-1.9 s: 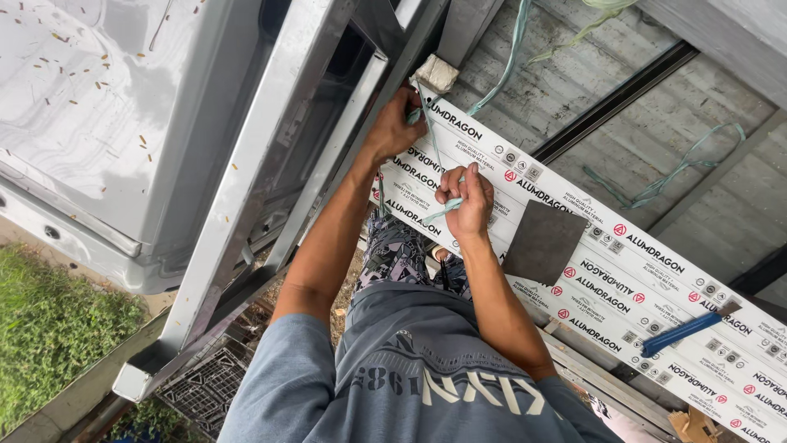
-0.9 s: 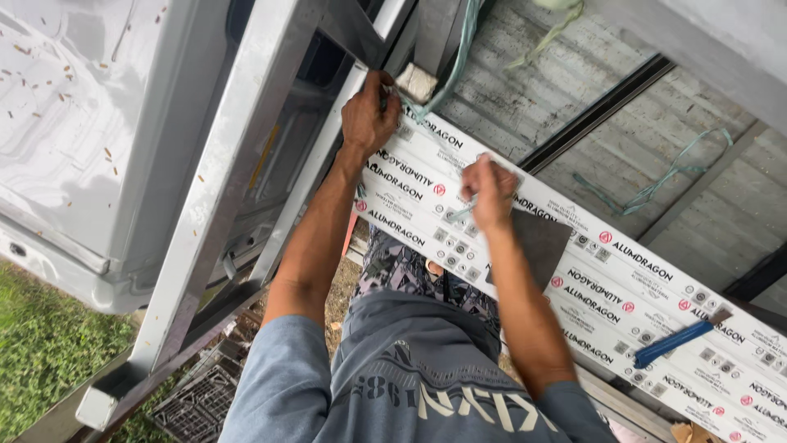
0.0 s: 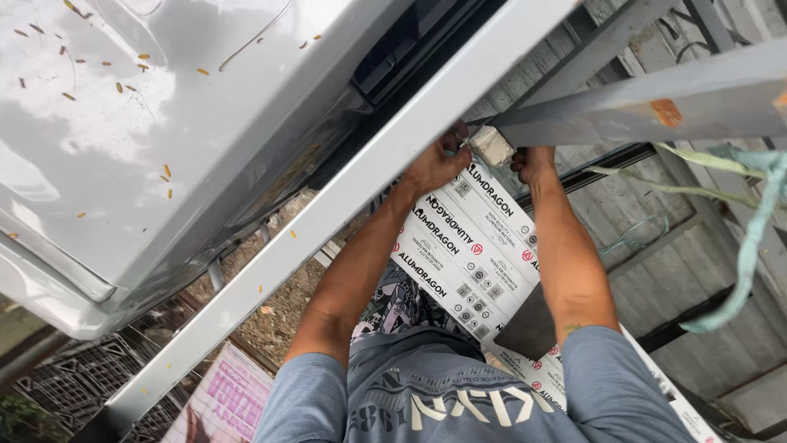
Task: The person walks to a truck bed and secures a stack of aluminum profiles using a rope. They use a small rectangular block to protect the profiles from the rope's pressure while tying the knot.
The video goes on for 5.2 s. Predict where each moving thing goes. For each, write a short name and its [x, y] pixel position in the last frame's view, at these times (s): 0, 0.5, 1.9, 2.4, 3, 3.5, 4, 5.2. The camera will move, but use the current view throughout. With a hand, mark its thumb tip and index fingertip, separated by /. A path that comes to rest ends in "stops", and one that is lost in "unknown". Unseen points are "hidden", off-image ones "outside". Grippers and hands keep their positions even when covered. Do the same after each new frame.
light blue plastic rope: [465, 144] hidden hidden [465, 159] [463, 176] [461, 172] [473, 187] [474, 201]
left hand: [469, 155]/[466, 137] [450, 153]/[446, 140] [462, 132]/[456, 124] [463, 163]/[462, 165] [459, 189]/[456, 164] [449, 184]/[452, 171] [452, 174]/[456, 162] [472, 206]/[475, 192]
right hand: [526, 123]/[519, 136] [521, 94]/[514, 104] [539, 86]/[537, 84] [513, 199]/[511, 195] [477, 153]/[468, 155] [486, 182]/[476, 194] [481, 199]/[470, 207] [475, 208]/[476, 200]

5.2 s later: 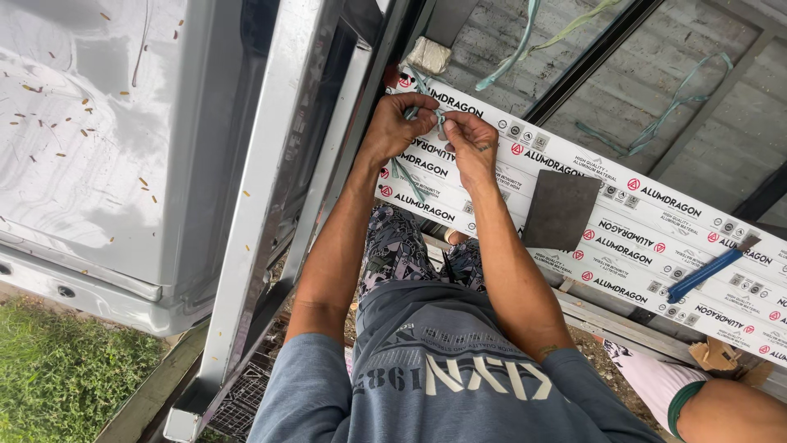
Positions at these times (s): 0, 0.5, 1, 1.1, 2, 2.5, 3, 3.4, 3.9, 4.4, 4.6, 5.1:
light blue plastic rope: [439, 117] [441, 110] [443, 103] [444, 103] [443, 97] [440, 100] [436, 100] [436, 99] [434, 98] [433, 107] [436, 103] [434, 112]
left hand: [436, 122]/[436, 107] [437, 110]/[439, 95] [440, 107]/[440, 94] [439, 106]/[440, 92] [443, 103]/[439, 95] [439, 106]/[434, 106] [437, 111]/[431, 107] [437, 110]/[431, 104] [433, 103]/[432, 101] [428, 113]/[430, 113] [434, 111]/[434, 106] [421, 105]/[420, 118]
right hand: [444, 123]/[443, 115] [448, 114]/[449, 110] [453, 114]/[455, 104] [454, 111]/[454, 103] [452, 105]/[458, 87] [445, 102]/[455, 83] [446, 102]/[464, 93] [442, 107]/[452, 90] [442, 105]/[446, 90] [448, 106]/[453, 97] [444, 108]/[459, 99] [451, 113]/[468, 103]

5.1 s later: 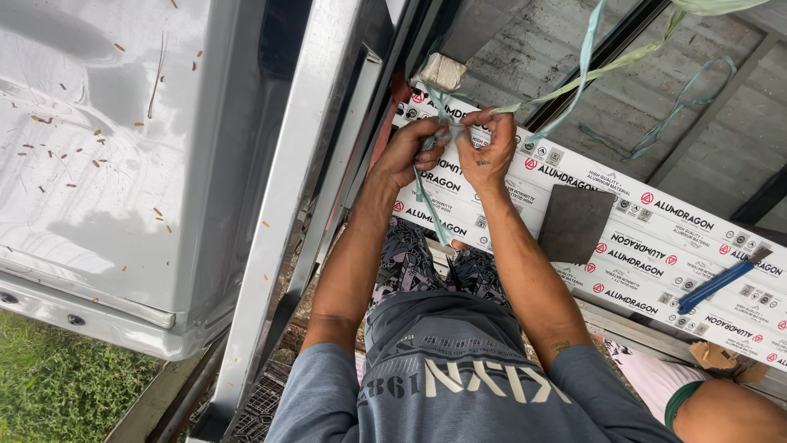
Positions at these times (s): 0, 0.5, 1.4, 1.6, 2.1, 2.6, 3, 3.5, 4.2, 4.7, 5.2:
light blue plastic rope: [448, 127] [450, 119] [439, 129] [438, 113] [439, 109] [442, 111] [449, 119] [446, 118] stops
left hand: [434, 121]/[434, 134] [445, 124]/[447, 107] [430, 130]/[420, 111] [422, 128]/[421, 121] [419, 125]/[420, 93] [426, 101]/[417, 101] [441, 111]/[426, 101] [429, 102]/[428, 108] [426, 106]/[423, 114] [408, 99]/[420, 102] [421, 94]/[415, 92]
right hand: [465, 127]/[483, 119] [463, 131]/[472, 116] [458, 186]/[468, 204] [498, 153]/[493, 178] [515, 136]/[506, 154] [505, 127]/[498, 148] [506, 128]/[499, 148] [486, 121]/[489, 148] [482, 136]/[480, 164] [502, 140]/[497, 169] [495, 142]/[492, 171]

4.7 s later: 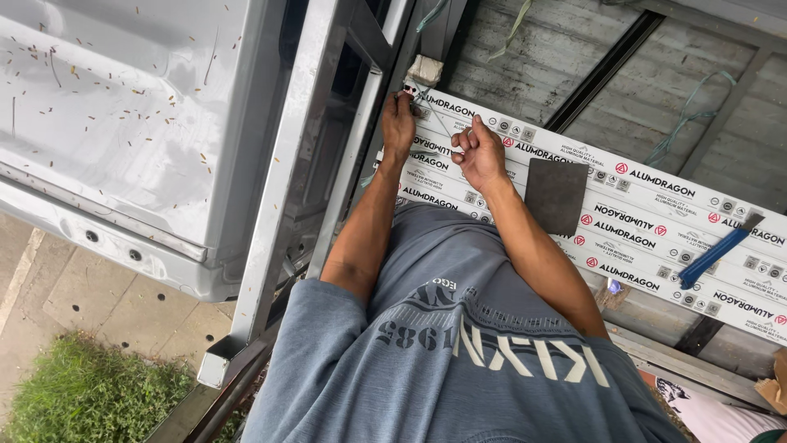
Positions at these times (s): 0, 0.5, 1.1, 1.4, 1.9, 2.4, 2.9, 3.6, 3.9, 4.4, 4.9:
light blue plastic rope: [428, 111] [431, 110] [423, 126] [432, 118] [436, 114] [431, 111] [434, 103] [422, 87] [403, 168] [396, 162] [390, 156]
left hand: [402, 93]/[413, 97] [414, 91]/[411, 92] [420, 111]/[424, 108] [421, 94]/[421, 103] [419, 90]/[420, 101] [420, 91]/[420, 95] [422, 90]/[417, 94] [425, 83]/[418, 81] [427, 84]/[410, 67] [427, 85]/[415, 51] [429, 83]/[417, 73]
right hand: [478, 116]/[477, 142] [471, 116]/[472, 143] [472, 117]/[471, 144] [474, 113]/[472, 142] [466, 116]/[465, 140] [466, 121]/[465, 145] [497, 101]/[498, 125] outside/[418, 10] [426, 18]/[433, 25] [421, 26]/[428, 28] outside

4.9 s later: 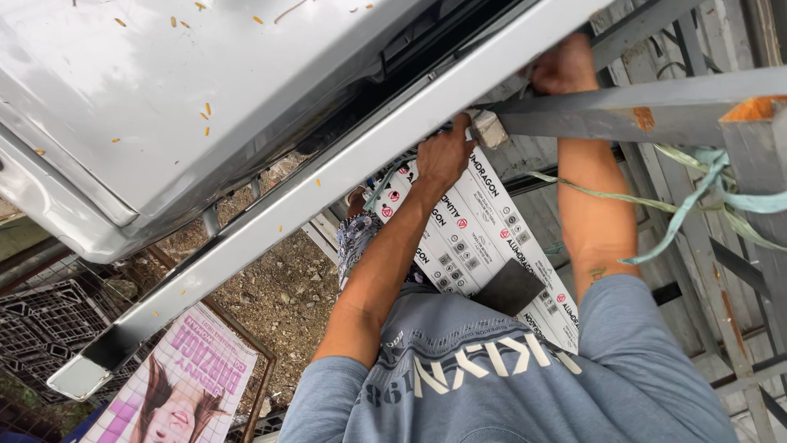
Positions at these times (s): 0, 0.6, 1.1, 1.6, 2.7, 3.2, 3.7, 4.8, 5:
light blue plastic rope: [391, 176] [462, 165] [464, 205] [457, 193] [449, 217] [475, 167] [442, 178] [470, 141] [471, 134]
left hand: [475, 143]/[469, 122] [471, 158]/[464, 155] [473, 155]/[463, 160] [464, 150]/[461, 151] [464, 151]/[451, 133] [465, 154]/[451, 130] [461, 152]/[449, 132] [462, 148]/[464, 145] [465, 150]/[468, 145]
right hand: [549, 53]/[554, 71] [522, 222]/[512, 241] [517, 231]/[502, 247] [507, 227]/[493, 241] [485, 161]/[475, 145] [488, 200]/[495, 202] [485, 189]/[523, 160] [497, 151]/[507, 160] [502, 147]/[511, 157]

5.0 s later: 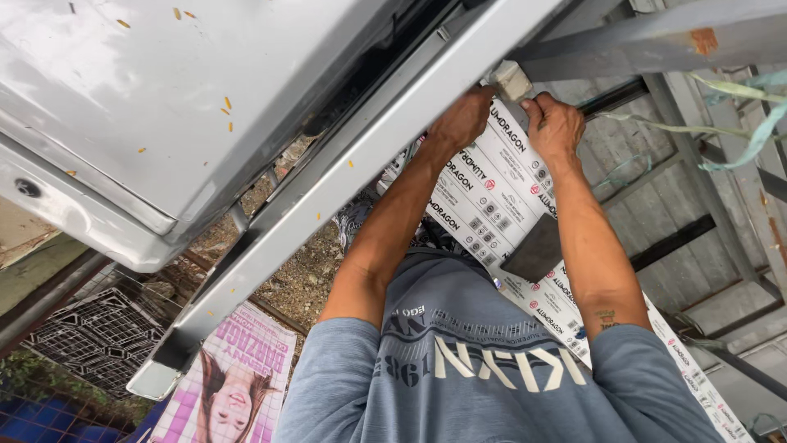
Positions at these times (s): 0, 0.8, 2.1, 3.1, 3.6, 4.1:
light blue plastic rope: [494, 94] [464, 87] [503, 111] [487, 106] [486, 105] [490, 111]
left hand: [490, 111]/[491, 105] [493, 101]/[490, 94] [496, 116]/[493, 107] [497, 112]/[489, 100] [483, 106]/[474, 110] [484, 115]/[477, 110]
right hand: [527, 103]/[537, 112] [523, 127]/[530, 143] [518, 100]/[510, 97] [493, 107]/[496, 112] [499, 111]/[504, 107] [501, 127]/[507, 125]

